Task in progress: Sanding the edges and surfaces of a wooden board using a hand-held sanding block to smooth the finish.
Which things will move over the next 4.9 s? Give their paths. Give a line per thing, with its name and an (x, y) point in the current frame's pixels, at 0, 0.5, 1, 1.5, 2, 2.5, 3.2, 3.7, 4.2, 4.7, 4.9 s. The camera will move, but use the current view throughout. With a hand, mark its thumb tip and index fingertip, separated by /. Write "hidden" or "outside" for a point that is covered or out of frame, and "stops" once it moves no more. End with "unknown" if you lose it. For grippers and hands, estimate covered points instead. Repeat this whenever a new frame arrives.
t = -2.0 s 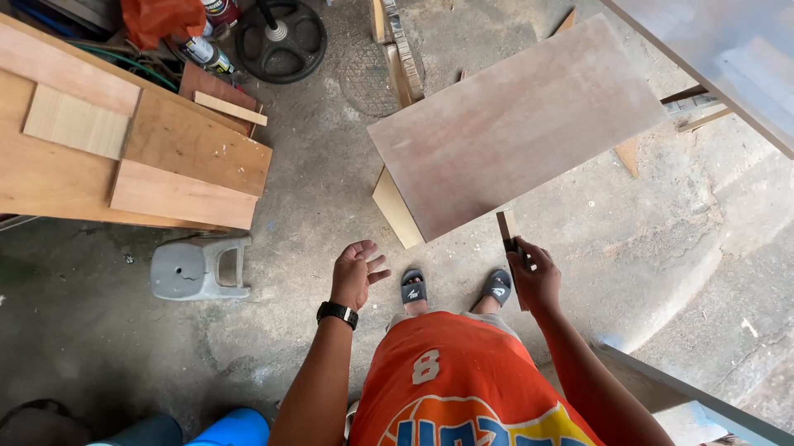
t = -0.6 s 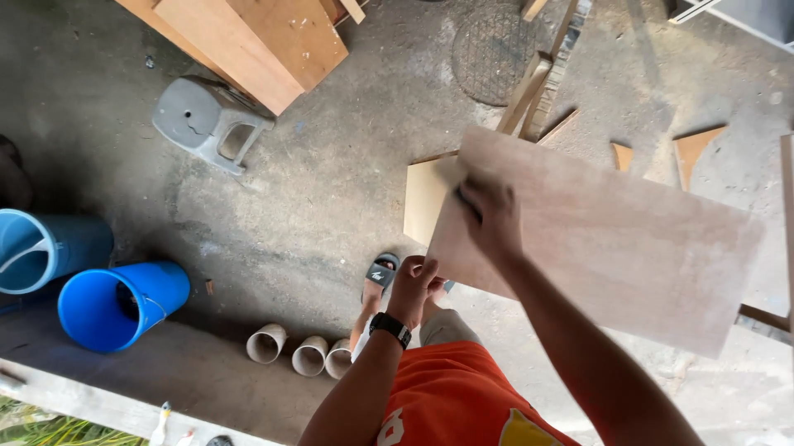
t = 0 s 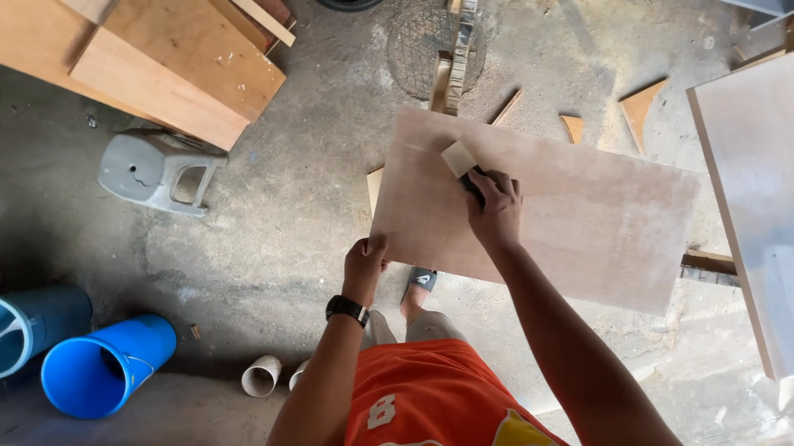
wooden sanding block with black sandpaper: (473, 183) (581, 215) (538, 187) (413, 125) (401, 117) (456, 149) (630, 199) (628, 217) (624, 256) (432, 205) (562, 248)
left hand: (385, 236)/(382, 242) (402, 229)/(378, 203) (394, 199)/(378, 178) (391, 202)/(381, 188) (387, 200)/(380, 186) (438, 212)/(436, 162) (487, 220)/(468, 154) (486, 220)/(469, 157) (450, 209)/(449, 162) (394, 117)/(409, 105) (401, 120)/(416, 112)
right hand: (470, 194)/(471, 174) (569, 214)/(570, 213) (533, 176)/(532, 186) (414, 128)/(410, 118) (399, 128)/(404, 113) (463, 162)/(461, 146) (629, 216)/(618, 196) (615, 224)/(615, 213) (613, 267)/(616, 262) (437, 216)/(434, 203) (532, 248)/(546, 242)

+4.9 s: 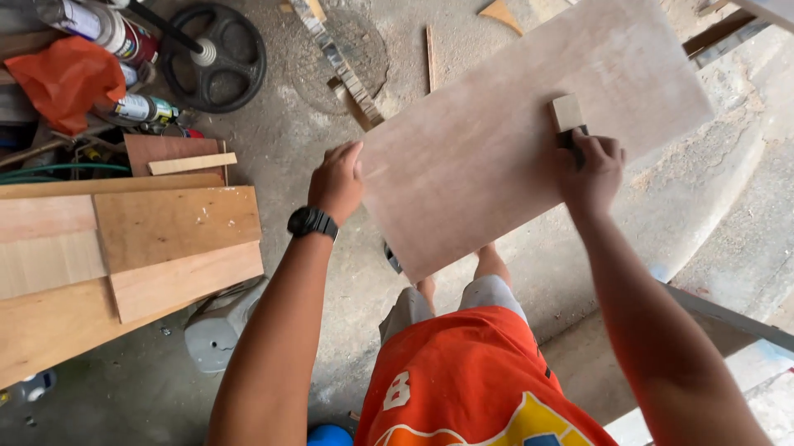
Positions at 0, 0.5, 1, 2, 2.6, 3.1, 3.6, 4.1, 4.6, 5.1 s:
wooden sanding block with black sandpaper: (574, 139) (582, 194) (571, 192) (583, 152) (675, 88) (624, 23) (590, 14) (359, 161) (521, 129) (601, 146)
left hand: (355, 164)/(360, 146) (385, 171)/(363, 139) (380, 172)/(363, 142) (399, 186)/(361, 141) (396, 189)/(357, 145) (399, 187)/(361, 145) (404, 190)/(336, 170) (404, 223)/(392, 213) (409, 259)/(400, 256) (394, 266)/(393, 259)
right hand: (549, 160)/(557, 145) (555, 202)/(548, 201) (556, 204)/(556, 195) (589, 162)/(582, 145) (667, 97)/(661, 85) (618, 29)/(616, 18) (574, 3)/(580, 13) (373, 167)/(361, 156) (534, 126)/(535, 116) (575, 158)/(586, 144)

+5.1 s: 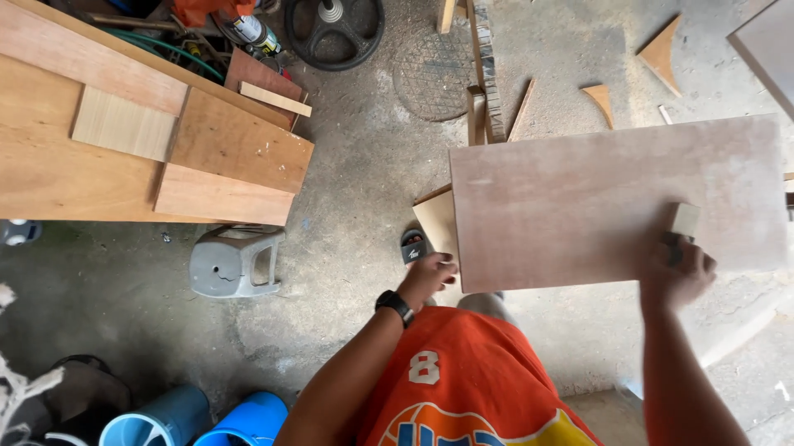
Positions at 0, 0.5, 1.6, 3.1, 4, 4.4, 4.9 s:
wooden sanding block with black sandpaper: (676, 243) (496, 318) (643, 347) (644, 367) (776, 399) outside outside
pinkish-brown plywood board: (618, 203) (618, 203) (605, 209) (668, 201) outside outside outside
left hand: (456, 265)/(451, 258) (397, 261)/(395, 258) (482, 253)/(467, 251) (552, 228)/(567, 225) (659, 304)/(676, 270) outside outside/(760, 42)
right hand: (647, 243)/(664, 236) (495, 332)/(487, 320) (663, 340)/(651, 332) (672, 363)/(655, 354) outside/(785, 381) outside outside

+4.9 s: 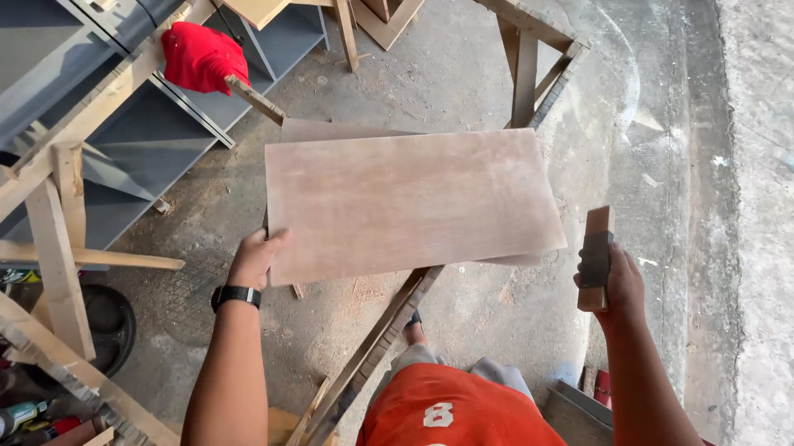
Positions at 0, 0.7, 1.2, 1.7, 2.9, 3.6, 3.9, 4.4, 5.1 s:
wooden sanding block with black sandpaper: (595, 259) (552, 231) (555, 233) (570, 220) (637, 158) (598, 146) (672, 93) (648, 100) (668, 139)
pinkish-brown plywood board: (412, 203) (408, 185) (408, 187) (422, 193) (542, 40) (541, 22) (531, 34) (536, 31) (554, 54)
board with blue-grey paint patches: (341, 129) (470, 264) (475, 264) (509, 263) (564, 182) (511, 166) (516, 163) hidden hidden
left hand: (291, 235)/(281, 230) (285, 205)/(266, 201) (288, 204)/(267, 201) (303, 211)/(298, 239) outside outside (511, 59)/(477, 61) (520, 80)/(491, 83) (535, 131)/(516, 133)
right hand: (613, 244)/(601, 249) (546, 214)/(553, 226) (550, 217)/(560, 224) (562, 200)/(576, 208) (639, 144)/(634, 153) (591, 136)/(597, 143) (650, 86)/(667, 95) (635, 84)/(648, 94) (677, 118)/(658, 122)

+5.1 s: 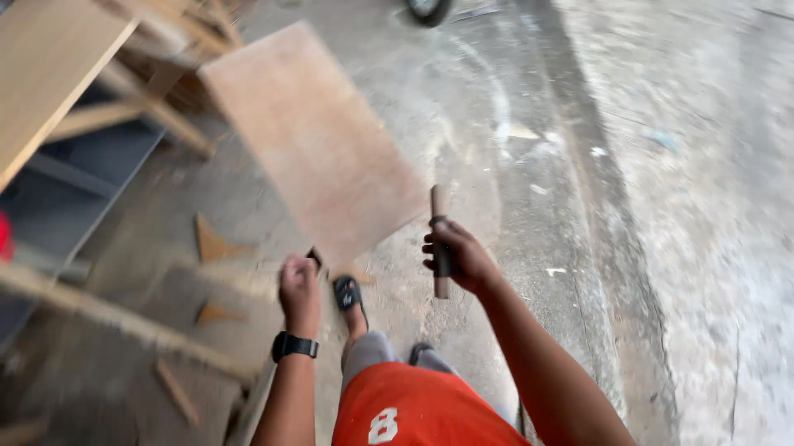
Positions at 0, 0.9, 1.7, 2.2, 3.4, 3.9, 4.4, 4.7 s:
wooden sanding block with black sandpaper: (439, 243) outside outside outside outside outside outside outside
left hand: (312, 260)/(301, 260) outside outside outside outside outside outside outside
right hand: (436, 225)/(431, 223) outside outside outside outside outside outside outside

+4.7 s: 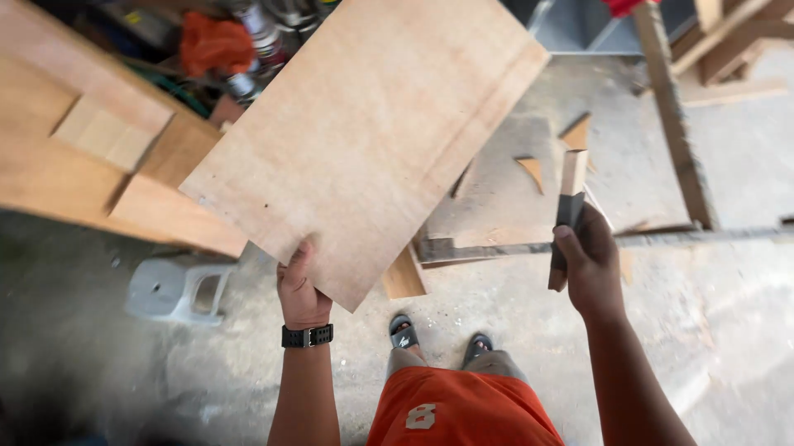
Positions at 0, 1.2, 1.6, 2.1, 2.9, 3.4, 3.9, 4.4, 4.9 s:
wooden sanding block with black sandpaper: (568, 221) outside outside (731, 313) (698, 313) (670, 304) (681, 302) (690, 341) (683, 327)
light wood-grain veneer board: (366, 130) (735, 144) (761, 200) (642, 189) (622, 208) (619, 233) stops
left hand: (305, 242)/(303, 227) (726, 76)/(739, 115) (694, 183)/(674, 194) (632, 159)/(605, 178) (609, 188)/(592, 172) (633, 215)/(643, 199) (628, 214)/(636, 198) (634, 330)/(657, 296) (596, 357)/(609, 367)
right hand: (562, 225)/(566, 205) outside outside (740, 304)/(738, 313) (685, 311)/(726, 320) (647, 311)/(682, 293) (663, 302)/(688, 290) (681, 343)/(703, 342) (683, 329)/(695, 321)

